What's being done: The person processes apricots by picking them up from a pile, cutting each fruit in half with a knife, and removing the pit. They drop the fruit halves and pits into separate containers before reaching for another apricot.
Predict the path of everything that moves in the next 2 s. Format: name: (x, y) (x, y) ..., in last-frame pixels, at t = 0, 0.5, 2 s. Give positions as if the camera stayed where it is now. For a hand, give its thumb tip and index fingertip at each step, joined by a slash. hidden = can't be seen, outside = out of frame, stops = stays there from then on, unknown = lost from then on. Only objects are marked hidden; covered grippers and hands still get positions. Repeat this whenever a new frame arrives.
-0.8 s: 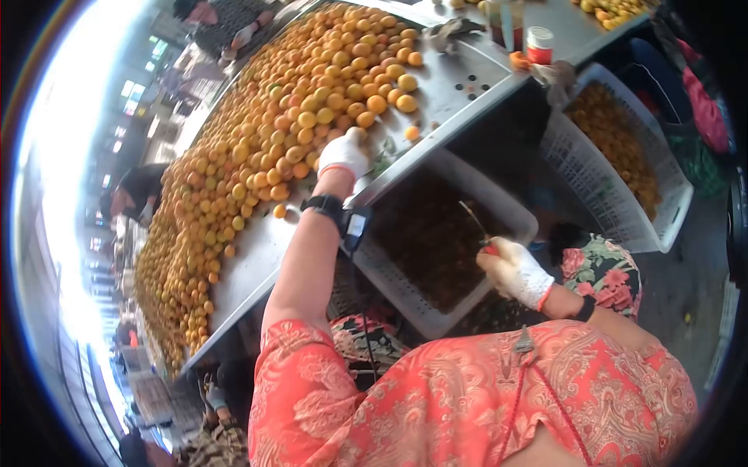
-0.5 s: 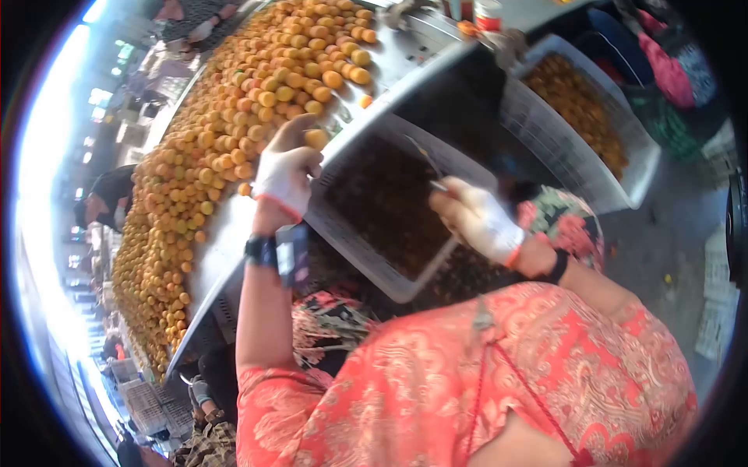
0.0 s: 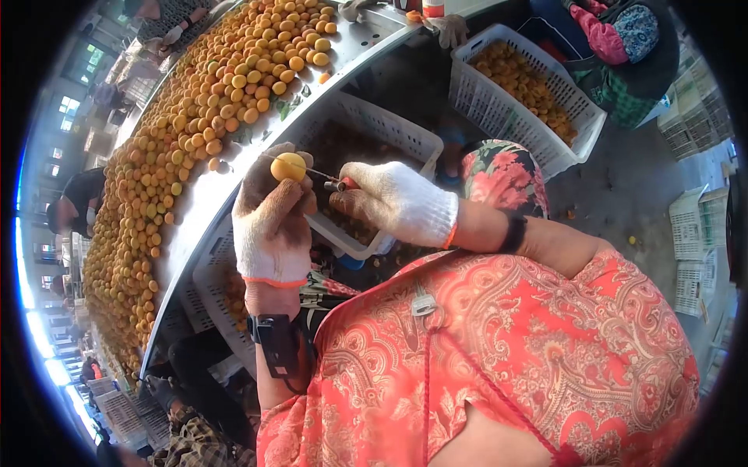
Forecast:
yellow-orange apricot: (289, 167) (286, 181) (313, 169)
left hand: (295, 184)/(285, 149) (292, 189)/(269, 151) (290, 173)/(313, 158)
right hand: (336, 202)/(349, 197) (336, 218)/(353, 207) (344, 207)/(358, 198)

